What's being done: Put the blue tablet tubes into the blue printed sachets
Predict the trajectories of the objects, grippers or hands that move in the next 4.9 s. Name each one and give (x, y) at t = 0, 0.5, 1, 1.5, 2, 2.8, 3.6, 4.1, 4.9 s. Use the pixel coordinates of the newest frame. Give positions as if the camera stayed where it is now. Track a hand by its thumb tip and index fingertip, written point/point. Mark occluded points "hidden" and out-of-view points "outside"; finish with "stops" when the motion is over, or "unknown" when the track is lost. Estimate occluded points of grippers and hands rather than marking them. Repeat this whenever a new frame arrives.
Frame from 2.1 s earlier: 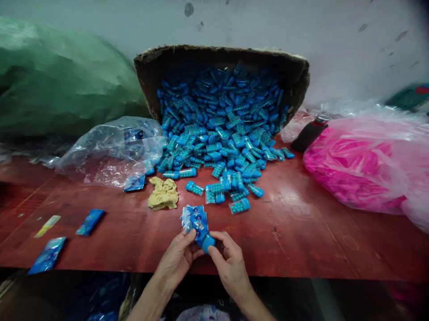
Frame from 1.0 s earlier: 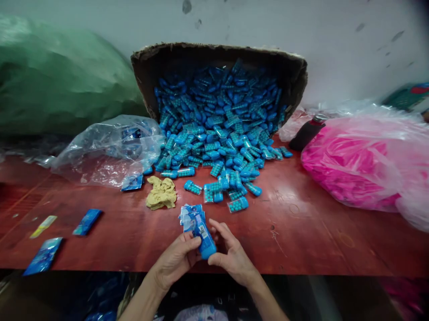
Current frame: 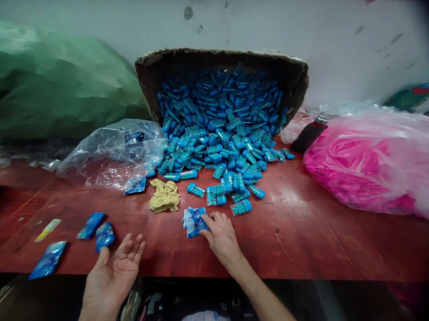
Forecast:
blue tablet tube: (241, 208) (241, 208) (241, 208) (241, 208) (241, 208) (241, 208) (239, 208) (226, 223) (227, 223)
left hand: (111, 245)/(128, 235) (171, 224)/(171, 215) (169, 210)/(169, 199) (175, 231)/(172, 220) (192, 228)/(194, 228) (200, 226)/(199, 230) (195, 229)/(194, 240) stops
right hand: (203, 229)/(200, 218) (194, 222)/(194, 210) (179, 205)/(177, 204) (203, 224)/(200, 222) (201, 230)/(196, 220) (203, 225)/(205, 236) (242, 214)/(237, 207) (223, 227)/(224, 211) (210, 240)/(207, 220)

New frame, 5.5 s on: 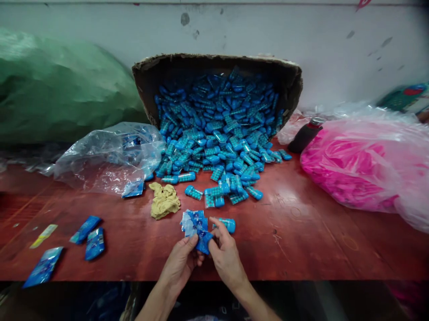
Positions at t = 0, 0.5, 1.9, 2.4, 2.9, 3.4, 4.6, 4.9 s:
blue printed sachet: (200, 237) (196, 231) (196, 228) (197, 230) (200, 232) (199, 236) (206, 241) (203, 239)
blue tablet tube: (225, 226) (220, 225) (224, 227) (218, 235) (216, 237) (208, 245) (212, 250) hidden
left hand: (199, 235)/(202, 242) (194, 231)/(193, 242) (192, 230)/(196, 240) (192, 230)/(196, 237) (197, 229)/(198, 234) (197, 230)/(199, 225) (207, 239)/(213, 239) (203, 234)/(210, 234)
right hand: (209, 240)/(205, 220) (225, 231)/(219, 220) (224, 230)/(225, 220) (218, 240)/(218, 228) (214, 241)/(214, 229) (210, 251)/(207, 225) (210, 261)/(206, 231) (207, 254)/(207, 228)

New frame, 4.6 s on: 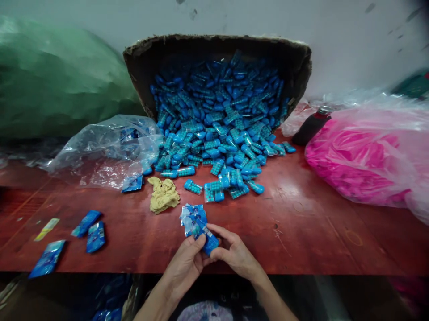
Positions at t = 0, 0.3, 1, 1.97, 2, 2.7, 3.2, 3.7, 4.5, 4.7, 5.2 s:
blue printed sachet: (204, 236) (202, 234) (198, 238) (192, 238) (188, 240) (107, 212) stops
blue printed sachet: hidden hidden hidden hidden hidden hidden hidden (193, 220) (195, 229) (195, 231) (193, 226)
left hand: (207, 234)/(212, 234) (202, 229)/(209, 229) (204, 229)/(211, 234) (197, 238)/(201, 237) (194, 238)/(198, 235) (178, 225)/(176, 216) (165, 203)/(168, 194) (168, 214)/(165, 202) (193, 224)/(193, 229) (193, 227)/(194, 234) (188, 222)/(188, 226)
right hand: (209, 256)/(206, 226) (206, 248)/(206, 223) (202, 260)/(204, 228) (198, 252)/(197, 230) (197, 253)/(196, 231) (196, 225)/(196, 211) (175, 197)/(174, 200) (199, 220)/(199, 220) (201, 218)/(198, 216) (201, 213)/(198, 216) (206, 210)/(205, 200)

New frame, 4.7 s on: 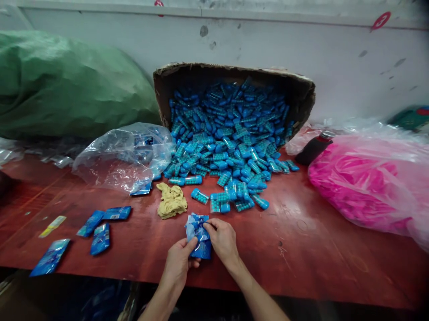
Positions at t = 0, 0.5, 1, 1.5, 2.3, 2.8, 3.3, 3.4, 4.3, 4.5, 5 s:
blue printed sachet: (199, 242) (198, 235) (202, 232) (200, 230) (200, 231) (199, 230) (199, 229) (198, 229) (200, 236) (204, 241) (206, 242)
blue tablet tube: (220, 208) (220, 208) (220, 208) (220, 208) (224, 228) (217, 239) (217, 242) (217, 242) (207, 250) (209, 254) (211, 253)
left hand: (199, 236)/(199, 244) (195, 231)/(194, 235) (206, 231)/(204, 233) (200, 231)/(200, 237) (192, 231)/(194, 237) (196, 233)/(196, 239) (193, 231)/(194, 236) (192, 231)/(193, 234) (200, 236)/(203, 236) (200, 239)/(207, 236) (208, 245)/(212, 241)
right hand: (207, 223)/(204, 226) (213, 221)/(212, 210) (209, 227)/(211, 237) (209, 223)/(210, 236) (223, 231)/(222, 220) (219, 247)/(215, 233) (217, 250)/(215, 234) (216, 250)/(214, 235) (210, 262)/(204, 241) (209, 269)/(212, 229) (209, 269)/(209, 228)

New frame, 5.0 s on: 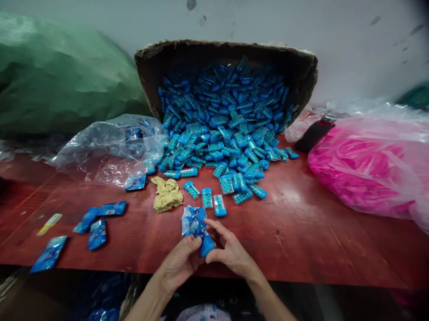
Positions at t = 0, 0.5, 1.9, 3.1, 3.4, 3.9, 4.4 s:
blue printed sachet: (200, 235) (201, 236) (113, 220) stops
blue printed sachet: hidden hidden (192, 215) (194, 226) stops
blue tablet tube: (220, 205) (220, 205) (220, 205) (220, 205) (218, 202) (216, 227) (213, 235)
left hand: (202, 238)/(207, 233) (203, 239)/(209, 237) (175, 220)/(172, 216) (199, 226)/(202, 231) (194, 226)/(196, 235) (192, 225)/(191, 233) (189, 223)/(193, 232)
right hand: (203, 261)/(204, 221) (205, 260)/(204, 220) (200, 220)/(200, 225) (204, 224)/(206, 238) (216, 207)/(219, 199) (217, 229)/(215, 219) (214, 238)/(209, 227)

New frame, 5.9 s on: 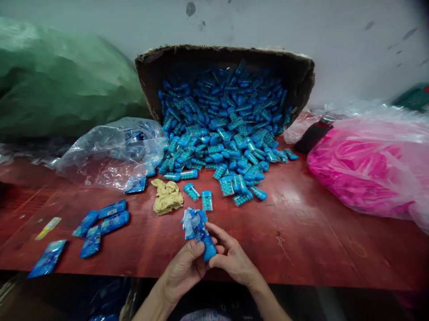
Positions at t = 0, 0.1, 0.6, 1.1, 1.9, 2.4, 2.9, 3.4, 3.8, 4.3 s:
blue printed sachet: (200, 234) (202, 235) (203, 232) (201, 238) (194, 241) (102, 250) stops
blue tablet tube: (208, 249) (210, 251) (210, 236) (207, 250) hidden hidden hidden hidden hidden hidden
left hand: (206, 242)/(213, 241) (206, 245)/(213, 242) (206, 233)/(212, 231) (203, 240)/(207, 235) (195, 236)/(203, 236) (146, 243)/(149, 245) (160, 211)/(159, 201) (173, 212)/(174, 202) (169, 213)/(169, 203) (177, 232)/(176, 221)
right hand: (208, 263)/(205, 224) (209, 263)/(205, 225) (213, 244)/(209, 229) (205, 264)/(207, 223) (204, 251)/(204, 225) (201, 226)/(199, 224) (181, 215)/(181, 199) (197, 220)/(198, 223) (202, 228)/(199, 229) (199, 228)/(196, 223)

